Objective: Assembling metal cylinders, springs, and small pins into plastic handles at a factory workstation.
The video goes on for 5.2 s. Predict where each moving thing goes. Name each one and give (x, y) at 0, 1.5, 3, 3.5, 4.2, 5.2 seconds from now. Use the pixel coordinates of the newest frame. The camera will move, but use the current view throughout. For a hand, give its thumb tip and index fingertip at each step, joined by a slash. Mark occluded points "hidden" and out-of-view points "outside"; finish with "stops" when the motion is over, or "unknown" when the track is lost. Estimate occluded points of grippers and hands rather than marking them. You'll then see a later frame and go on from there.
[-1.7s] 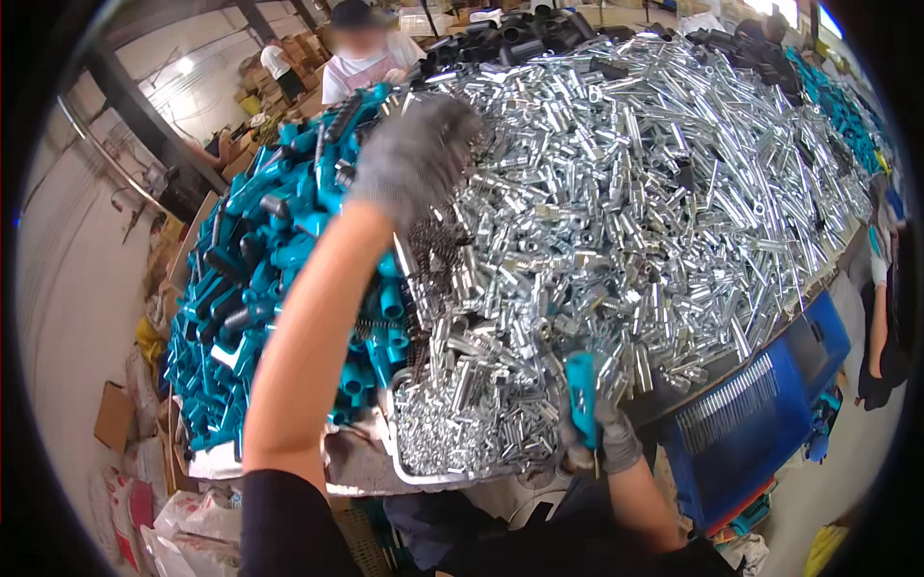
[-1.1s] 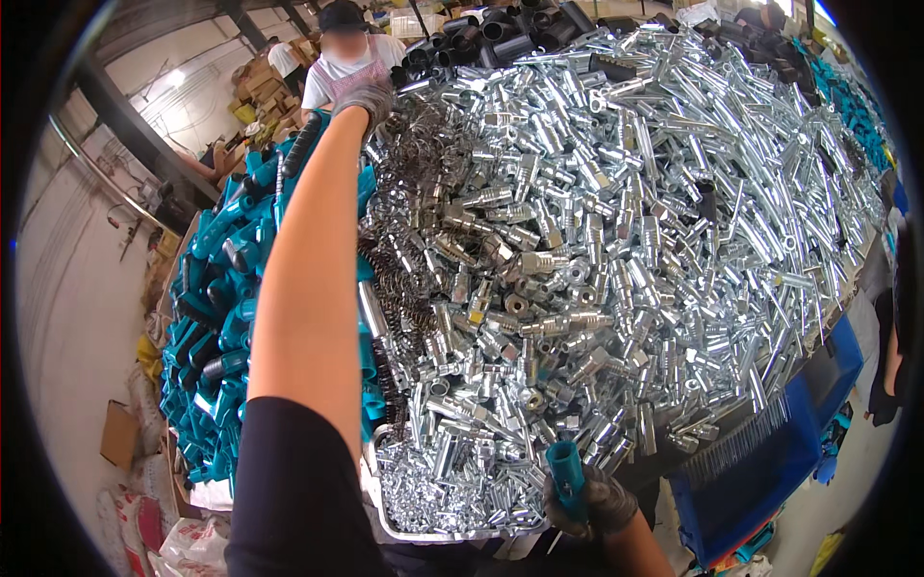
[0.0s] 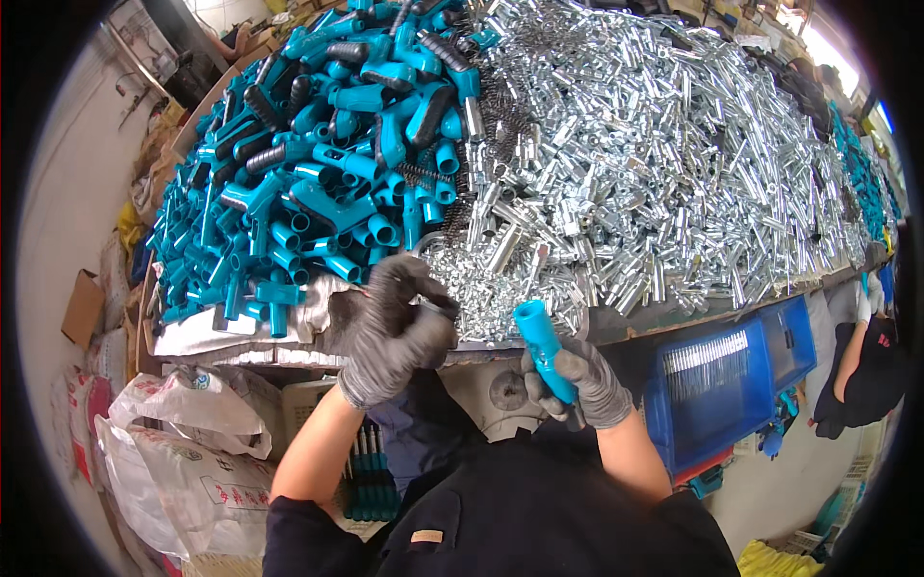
teal plastic barrel with metal nozzle: (546, 351) (519, 336) (522, 356) (556, 352) (499, 398) (571, 341)
black ribbed sleeve: (437, 307) (512, 330) (515, 334) (548, 330) (488, 385) (569, 316)
teal and black pistol-grip handle: (335, 211) (335, 211) (487, 218) (480, 248) (441, 313) (578, 197)
left hand: (449, 321)/(429, 277) (483, 311)/(492, 295) (518, 248)/(490, 216) (424, 192)/(488, 208) (499, 192)/(526, 218) (600, 198)/(586, 166)
right hand: (566, 355)/(525, 366) (508, 360)/(515, 325) (530, 333)/(494, 352) (571, 323)/(522, 349) (582, 379)/(540, 427) (531, 361)/(540, 339)

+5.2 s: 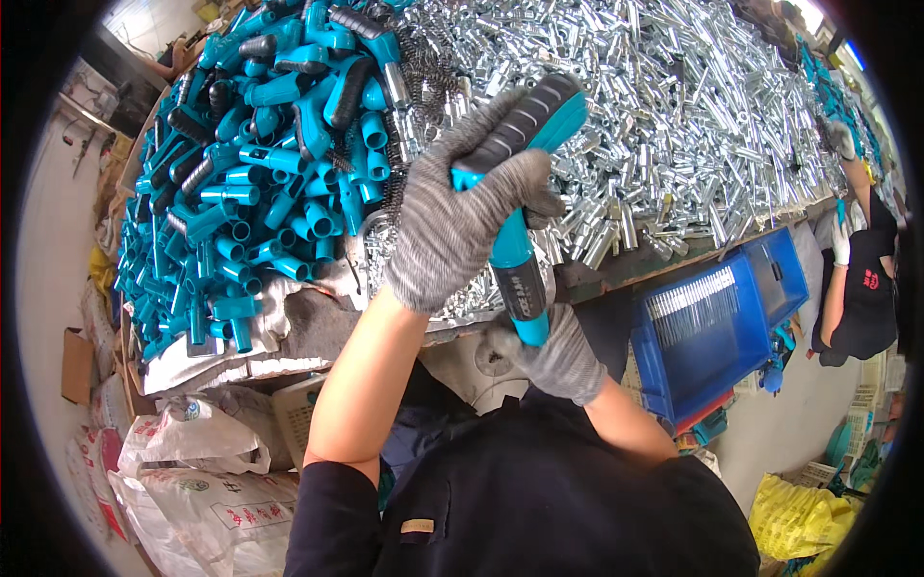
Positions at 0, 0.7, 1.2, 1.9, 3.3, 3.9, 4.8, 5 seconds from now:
teal plastic barrel with metal nozzle: (528, 314) (647, 293) (619, 304) (607, 306) (523, 388) (496, 369) (495, 376) hidden
black ribbed sleeve: (521, 287) (684, 302) (667, 297) (653, 301) (562, 388) (539, 384) (515, 380) hidden
teal and black pistol-grip handle: (513, 151) (724, 298) (713, 273) (691, 289) (655, 390) (519, 370) (494, 372) (488, 373)
left hand: (528, 151)/(513, 115) (501, 276)/(488, 243) (491, 331)/(486, 324) (500, 330)/(489, 291) (492, 408)/(511, 389) (453, 335)/(452, 323) (491, 358)/(484, 334) (536, 375)/(533, 341)
right hand: (494, 338)/(500, 312) (575, 291)/(576, 263) (535, 334)/(531, 300) (549, 311)/(538, 293) (626, 372)/(587, 358) (509, 381)/(521, 364) (494, 362)/(500, 343) (486, 384)/(497, 358)

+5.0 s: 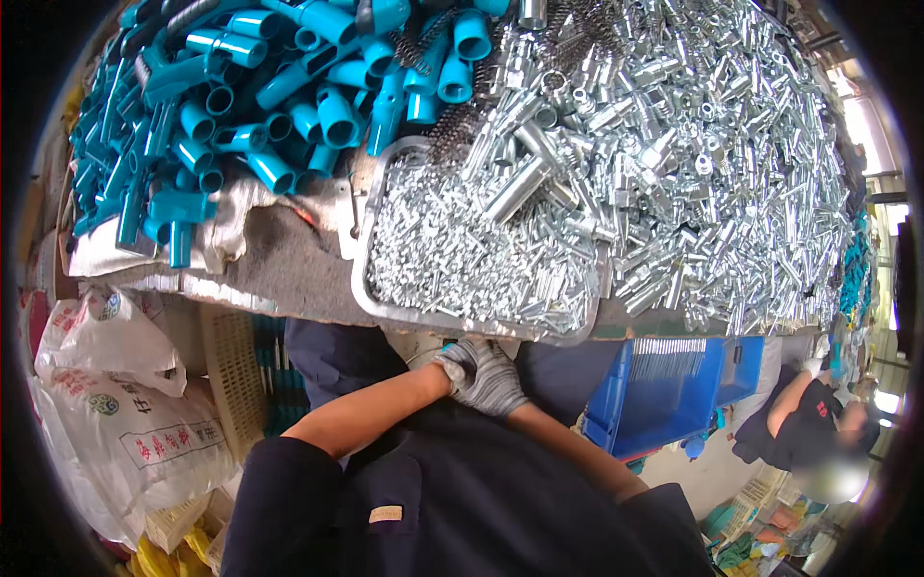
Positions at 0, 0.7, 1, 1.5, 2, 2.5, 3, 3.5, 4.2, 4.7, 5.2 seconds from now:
teal plastic barrel with metal nozzle: hidden hidden hidden (212, 425) (294, 374) (264, 400) hidden hidden hidden hidden hidden
teal and black pistol-grip handle: (456, 351) (431, 385) (413, 410) (185, 413) (291, 413) hidden hidden hidden hidden hidden hidden
shiny metal cylinder: (520, 189) (520, 189) hidden hidden hidden hidden (515, 198) (507, 161) (340, 265) (342, 253) (346, 282)
metal hex fitting: hidden hidden hidden hidden hidden hidden hidden hidden hidden (417, 222) (424, 273)
left hand: (513, 379)/(522, 341) (507, 394)/(503, 364) (434, 427)/(416, 403) (198, 417)/(180, 402) (282, 413)/(275, 411) (284, 386)/(284, 375) (425, 312)/(429, 280) (513, 178)/(487, 165) (374, 277)/(374, 270) (394, 259)/(380, 210) (464, 420)/(476, 357)
right hand: (453, 365)/(471, 337) (475, 316)/(472, 316) (499, 304)/(471, 314) (500, 333)/(487, 319) (514, 320)/(502, 323) (484, 332)/(481, 309) (532, 170)/(569, 163) (607, 184)/(622, 179) (487, 154)/(485, 143) (465, 238)/(435, 203) (444, 413)/(441, 368)

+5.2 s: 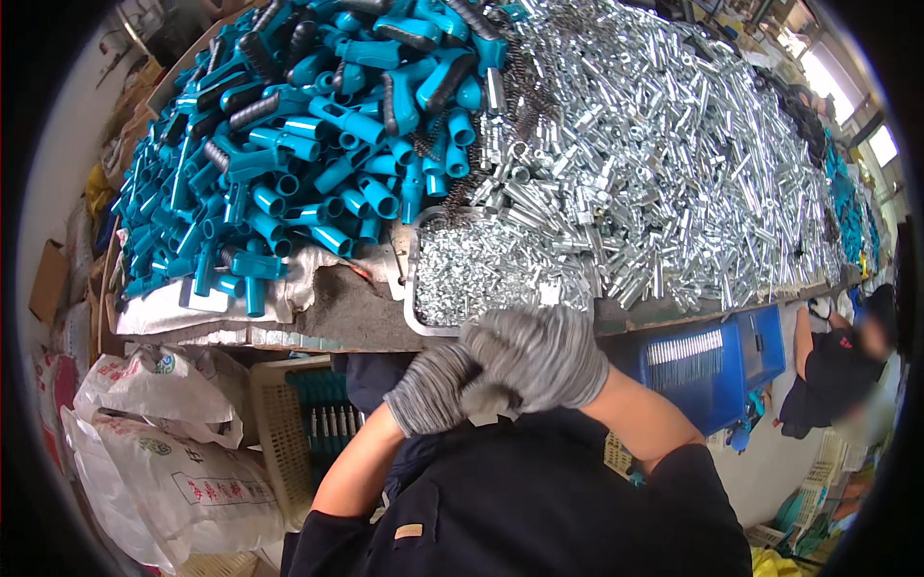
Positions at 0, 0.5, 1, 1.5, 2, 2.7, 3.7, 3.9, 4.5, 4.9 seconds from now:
shiny metal cylinder: (413, 282) (418, 295) (412, 277) (444, 351) (503, 324) (471, 285) (475, 327) (459, 326) (474, 334) (487, 330)
metal hex fitting: (456, 277) (467, 307) (426, 261) (479, 336) (527, 306) hidden (502, 295) (485, 309) (504, 313) (517, 308)
thin metal rod: hidden hidden hidden hidden hidden hidden (545, 302) (589, 282) (549, 285) (555, 278)
left hand: (501, 405)/(503, 357) (442, 309)/(396, 241) (408, 295)/(405, 284) (459, 346)/(454, 328) (521, 337)/(508, 319) (499, 287)/(481, 298) (500, 345)/(493, 335) (465, 344)/(465, 340) (482, 336)/(478, 333) (494, 324)/(501, 345)
right hand: (483, 377)/(475, 340) (487, 329)/(471, 316) (477, 190)/(488, 162) (515, 334)/(510, 300) (590, 391)/(577, 366) (639, 366)/(642, 364) (565, 293)/(550, 300) (630, 263)/(613, 264) (551, 276)/(545, 273) (554, 273)/(541, 280)

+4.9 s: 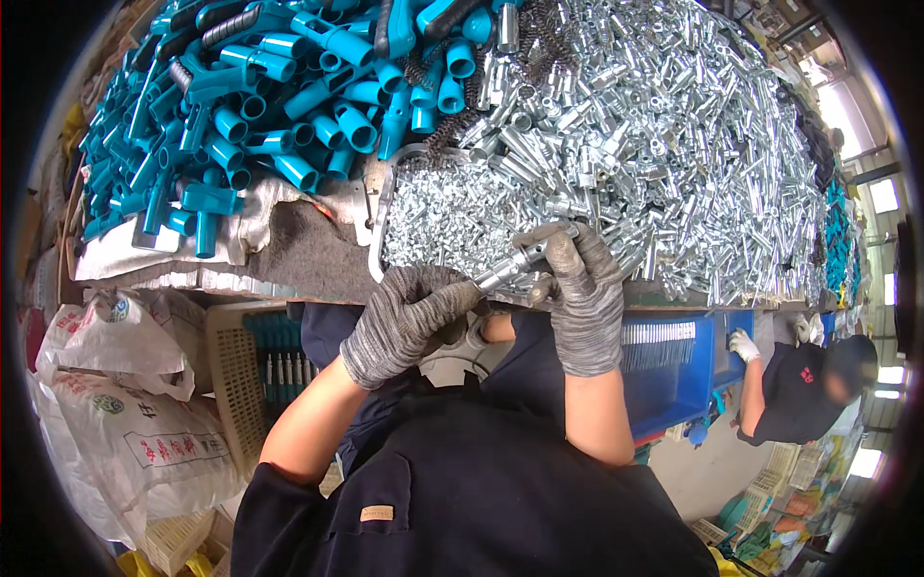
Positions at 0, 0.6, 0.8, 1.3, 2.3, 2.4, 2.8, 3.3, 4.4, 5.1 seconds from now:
shiny metal cylinder: (465, 293) (461, 291) (458, 288) (459, 248) (478, 254) (476, 258) (465, 276) (447, 304) hidden hidden
metal hex fitting: (504, 271) (505, 267) (503, 264) (483, 231) (501, 242) (501, 246) (498, 263) (494, 291) hidden hidden
thin metal rod: (552, 242) (534, 254) (530, 251) hidden hidden hidden hidden (530, 281) hidden hidden
teal slotted plastic barrel: (461, 56) (461, 56) (461, 56) (461, 56) (461, 56) (463, 54) (536, 120) (599, 276) (447, 267) (435, 237)
left hand: (474, 288)/(479, 312) (480, 294)/(478, 302) (479, 290)/(473, 292) (459, 242)/(456, 256) (477, 261)/(469, 265) (482, 261)/(474, 265) (479, 261)/(471, 265) (464, 312)/(456, 302) (434, 296)/(438, 276) (431, 273)/(424, 240)
right hand: (552, 237)/(534, 242) (545, 240)/(513, 238) (539, 239)/(510, 239) (631, 308)/(645, 263) (442, 131)/(469, 83) (445, 115)/(478, 77) (548, 141)/(583, 123) (639, 264)/(622, 253) (491, 245)/(478, 242) (457, 263)/(464, 256)

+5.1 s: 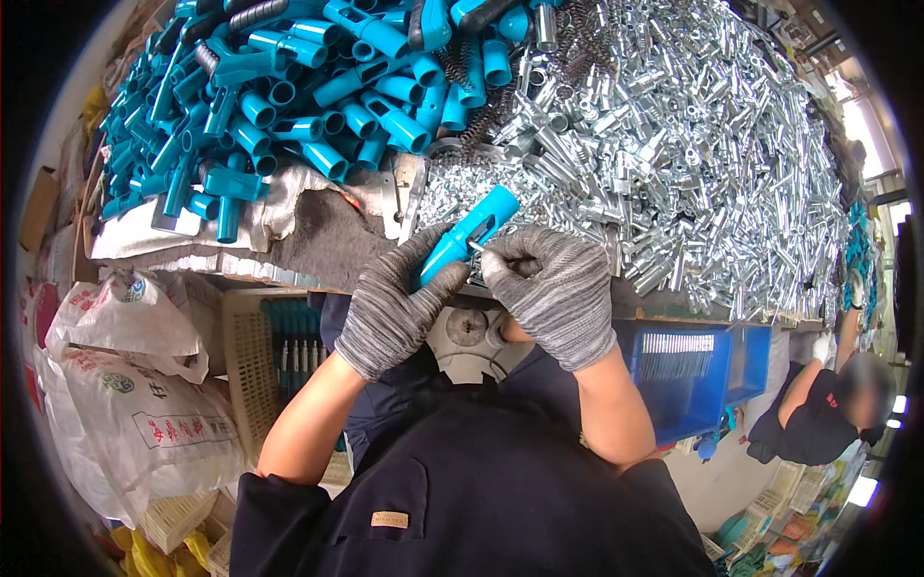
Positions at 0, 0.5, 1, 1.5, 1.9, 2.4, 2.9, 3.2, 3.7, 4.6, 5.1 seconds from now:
shiny metal cylinder: hidden hidden (564, 321) (538, 342) (535, 348) (555, 341) (570, 348) (571, 352) (632, 279) (742, 126) hidden
teal slotted plastic barrel: (469, 235) (518, 251) (615, 241) (546, 244) (546, 249) (571, 252) (582, 239) (606, 246) (715, 190) (758, 50) (574, 335)
small metal pin: (478, 248) (510, 256) hidden hidden hidden hidden hidden hidden hidden hidden hidden
black ribbed sleeve: hidden hidden hidden hidden hidden hidden hidden hidden hidden (711, 17) (509, 279)
left hand: (462, 271)/(455, 236) (509, 290)/(498, 255) (488, 219)/(485, 202) (527, 248)/(517, 231) (549, 244)/(523, 248) (482, 220)/(484, 206) (547, 243)/(550, 229) (569, 242)/(536, 240) (628, 262)/(610, 280) (510, 258)/(505, 236) (526, 264)/(515, 253)
right hand: (489, 262)/(497, 255) (529, 250)/(504, 237) (643, 240)/(593, 222) (561, 246)/(531, 245) (558, 256)/(527, 234) (583, 239)/(548, 225) (591, 231)/(559, 237) (612, 243)/(558, 234) (733, 199)/(671, 171) (769, 52)/(729, 46) (584, 338)/(522, 325)

